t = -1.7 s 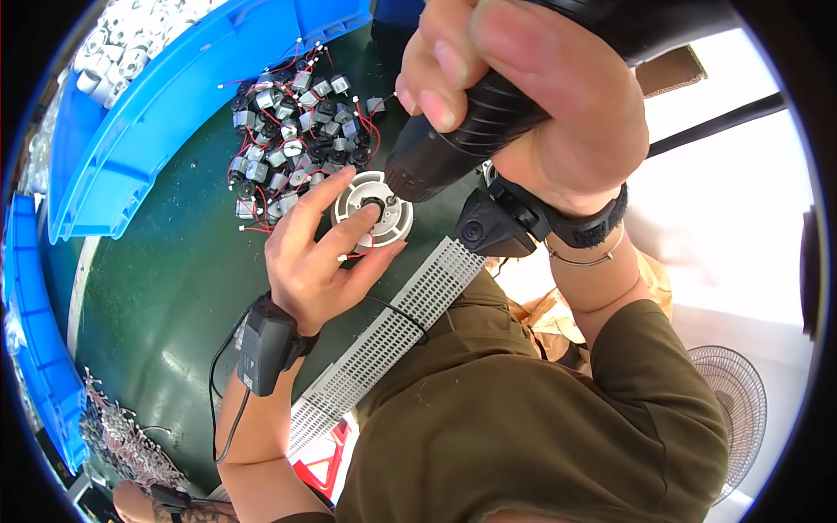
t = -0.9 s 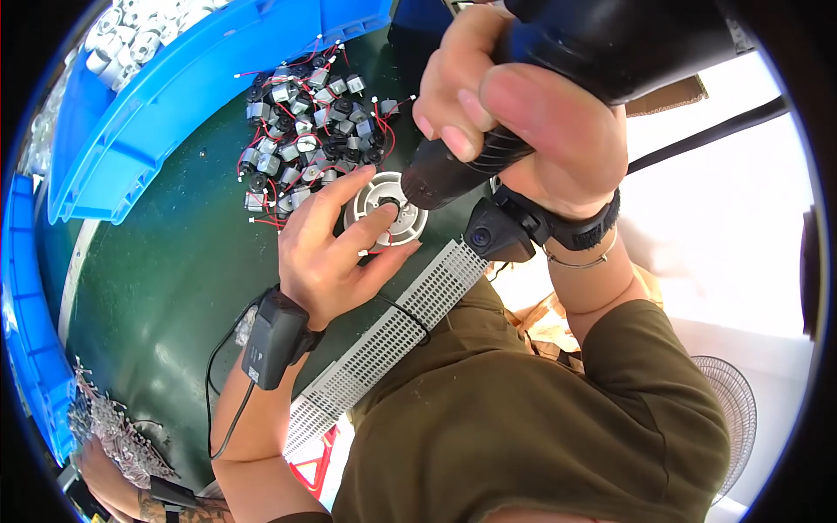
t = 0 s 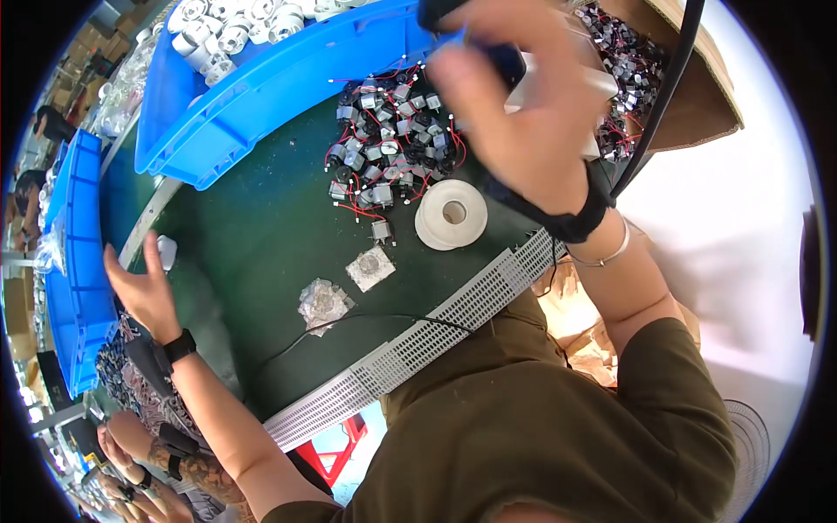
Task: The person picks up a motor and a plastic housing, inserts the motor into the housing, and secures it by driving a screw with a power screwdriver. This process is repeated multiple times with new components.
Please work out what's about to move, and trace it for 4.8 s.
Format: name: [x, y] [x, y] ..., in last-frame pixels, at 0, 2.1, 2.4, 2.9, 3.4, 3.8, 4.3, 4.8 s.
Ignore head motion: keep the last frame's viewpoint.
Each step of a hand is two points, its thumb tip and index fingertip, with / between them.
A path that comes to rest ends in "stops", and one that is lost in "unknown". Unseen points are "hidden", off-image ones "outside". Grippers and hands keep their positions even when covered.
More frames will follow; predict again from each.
black power screwdriver: [477, 39] outside outside outside outside [634, 111] [640, 116] [648, 123]
round white plastic housing: hidden [478, 207] [480, 209] [461, 208] [486, 207] [474, 206] stops
small wired motor: hidden [464, 196] [459, 213] [452, 210] [455, 213] [438, 215] stops
left hand: [151, 232]/[117, 236] [460, 248]/[437, 166] [457, 238]/[445, 167] [454, 249]/[445, 169] [447, 243]/[452, 214] [427, 246]/[437, 216] stops
right hand: [450, 66]/[453, 41] [485, 208]/[476, 184] [479, 213]/[463, 206] [501, 201]/[467, 159] unknown

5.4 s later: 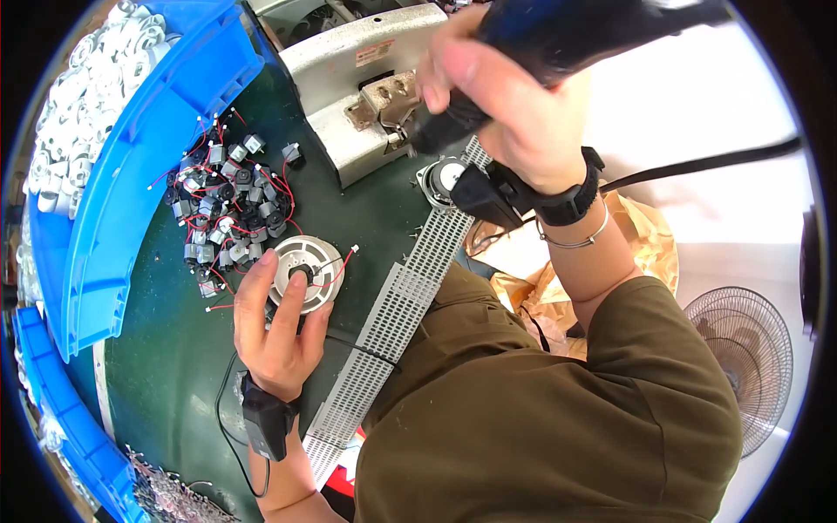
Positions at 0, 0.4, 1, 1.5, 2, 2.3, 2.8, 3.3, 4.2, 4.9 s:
black power screwdriver: [530, 52] [392, 115] [347, 94] [323, 87] [290, 68] [280, 51] [72, 132] stops
round white plastic housing: [303, 273] [299, 277] [300, 284] [300, 284] [134, 371] [117, 432] stops
small wired motor: [301, 273] [304, 270] [306, 271] [305, 271] [134, 370] [120, 426] stops
small wired motor: hidden hidden hidden hidden [250, 326] [250, 326] [194, 313] [207, 283] [293, 237] [317, 176]
left hand: [315, 299]/[300, 274] [327, 292]/[307, 268] [338, 289]/[313, 268] [342, 291]/[313, 267] [157, 356]/[140, 358] [166, 329]/[151, 335] [188, 322]/[201, 321] [180, 307]/[179, 269] [68, 243]/[59, 234] [303, 288]/[294, 258]
right hand: [437, 51]/outside [183, 90]/outside [176, 214]/[163, 99] [212, 243]/[160, 196] [123, 75]/[153, 1] [165, 96]/[194, 58] [228, 329]/[187, 294] [205, 308]/[186, 287] [284, 270]/[252, 233] [320, 210]/[302, 153]

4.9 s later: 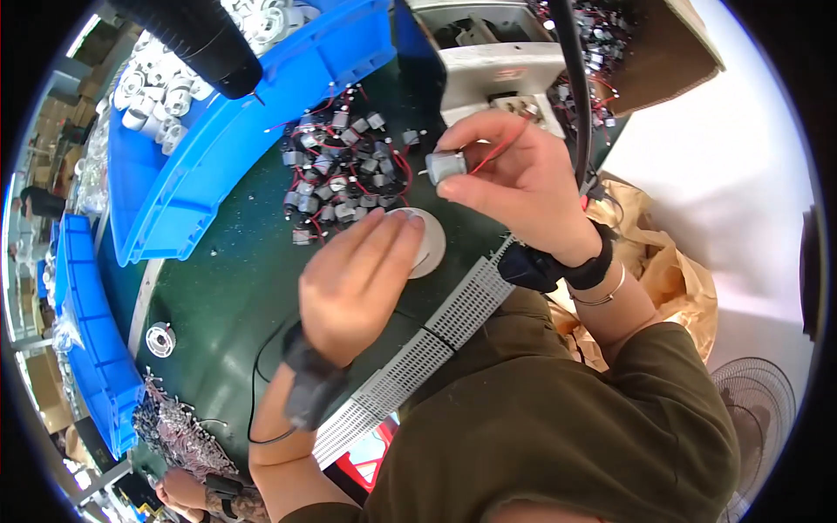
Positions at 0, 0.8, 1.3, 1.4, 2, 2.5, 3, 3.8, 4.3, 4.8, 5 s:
black power screwdriver: [203, 39] [203, 39] [203, 39] [203, 39] [203, 39] [570, 75] [582, 95] [628, 120] [508, 134] [539, 120] [539, 118]
small wired motor: [446, 166] [409, 233] [420, 231] [416, 237] [412, 236] [408, 240] [396, 246] [403, 242] [415, 237] stops
round white plastic housing: [403, 225] [413, 247] [410, 242] [410, 244] [411, 242] [410, 241] [401, 247] [406, 243] [415, 239] stops
left hand: [407, 257]/[412, 228] [439, 266]/[395, 203] [430, 266]/[397, 209] [433, 262]/[398, 211] [437, 267]/[408, 225] [420, 267]/[410, 238] [408, 273]/[402, 242] [417, 270]/[405, 241] [427, 262]/[414, 237] stops
right hand: [450, 193]/[446, 143] [428, 239]/[407, 219] [430, 247]/[420, 216] [427, 250]/[418, 225] [294, 78]/outside outside [570, 49]/[581, 0] [619, 102]/[612, 27] [407, 126]/[415, 2] [401, 147]/[394, 54] [405, 170]/[390, 76]

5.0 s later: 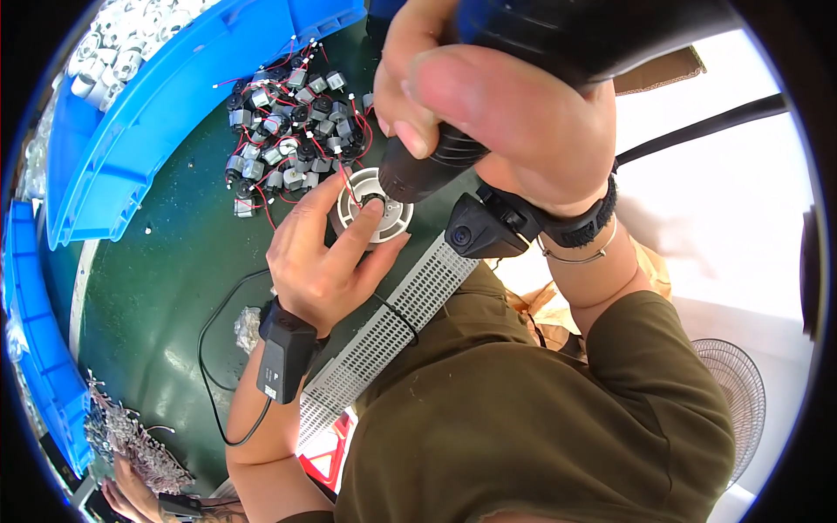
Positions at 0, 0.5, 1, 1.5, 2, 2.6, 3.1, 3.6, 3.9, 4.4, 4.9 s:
black power screwdriver: [536, 65] [565, 46] outside outside hidden hidden hidden hidden hidden hidden hidden
small wired motor: [374, 204] [370, 204] [105, 300] [101, 346] stops
round white plastic housing: [375, 205] [372, 204] [106, 299] [101, 346] stops
small wired motor: hidden hidden hidden [231, 201] [266, 173] [345, 143] [449, 122] [417, 144] [376, 193] [398, 168] [370, 204]
round white plastic housing: hidden hidden hidden hidden hidden hidden [298, 193] [366, 203] stops
left hand: [387, 235]/[372, 205] [389, 238]/[370, 206] [110, 288]/[88, 288] [241, 211]/[223, 195] [240, 205]/[191, 120] [243, 1]/outside [340, 225]/[283, 139] [391, 237]/[350, 176] [383, 237]/[349, 175] [380, 256]/[337, 161] [386, 236]/[315, 188]
right hand: [393, 86]/outside [403, 103]/outside outside outside [280, 208]/[243, 154] [348, 176]/[325, 143] [454, 134]/[441, 102] [424, 168]/[406, 126] [386, 206]/[374, 169] [402, 194]/[400, 149] [378, 221]/[376, 204]

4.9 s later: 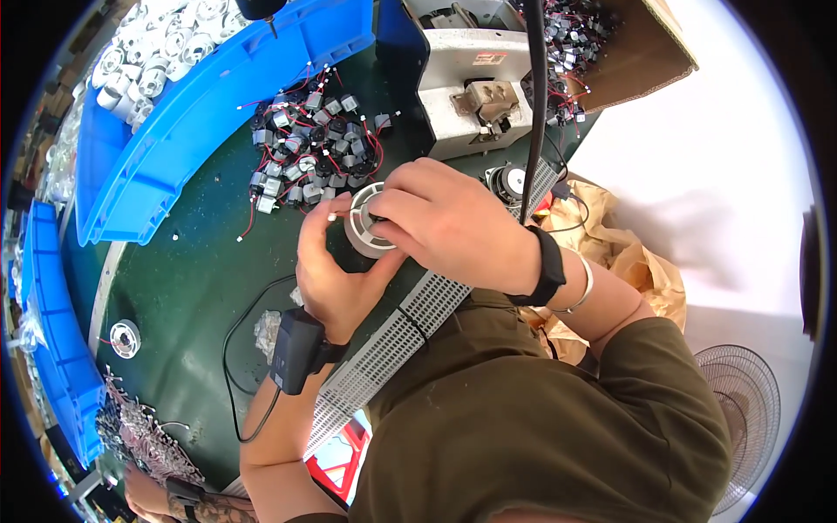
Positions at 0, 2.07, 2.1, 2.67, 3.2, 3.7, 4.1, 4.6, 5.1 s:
black power screwdriver: [259, 9] [560, 90] [557, 89] [446, 113] [449, 126] [519, 88] [484, 47] [408, 14] outside
small wired motor: [379, 216] [363, 223] [361, 223] [377, 214] [377, 217] [379, 216] [283, 216] [132, 335] [132, 335]
round white plastic housing: [375, 221] [363, 225] [361, 225] [376, 218] [376, 221] [380, 218] [286, 217] [133, 335] [133, 335]
left hand: [396, 247]/[329, 202] [369, 259]/[359, 223] [369, 258]/[360, 223] [384, 249]/[374, 217] [388, 249]/[376, 217] [390, 248]/[379, 218] [301, 246]/[273, 226] [263, 184]/[223, 156] [247, 119]/[256, 103]
right hand: [387, 232]/[383, 215] [545, 48]/outside [551, 46]/outside [434, 105]/[401, 21] [415, 112]/[402, 34] [372, 116]/[367, 31] outside [325, 10]/outside [311, 157]/[300, 127]

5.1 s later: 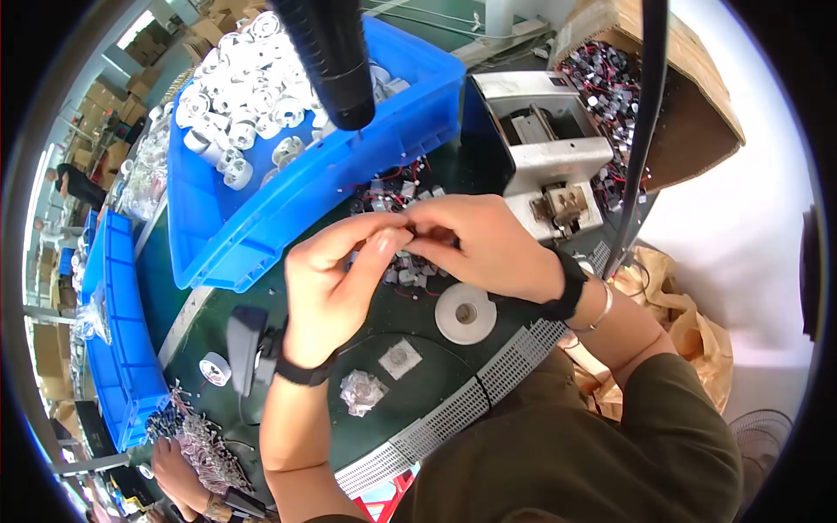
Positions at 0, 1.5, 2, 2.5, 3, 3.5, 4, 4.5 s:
black power screwdriver: [327, 55] [327, 55] [327, 55] [327, 55] [582, 155] [592, 163] [583, 162] [530, 184]
small wired motor: [407, 231] [487, 301] [465, 316] [467, 303] [459, 305] [446, 311] [448, 309] [458, 306]
left hand: [367, 227]/[372, 210] [469, 334]/[449, 291] [480, 328]/[449, 284] [474, 327]/[466, 303] [463, 331]/[464, 306] [452, 336]/[453, 309] [453, 333]/[454, 307] [463, 327]/[460, 306]
right hand: [415, 255]/[406, 228] [501, 314]/[489, 290] [479, 322]/[472, 311] [363, 210]/[382, 129] [617, 158]/[591, 57] [604, 168]/[612, 97] [587, 170]/[594, 114] [511, 243]/[540, 236]

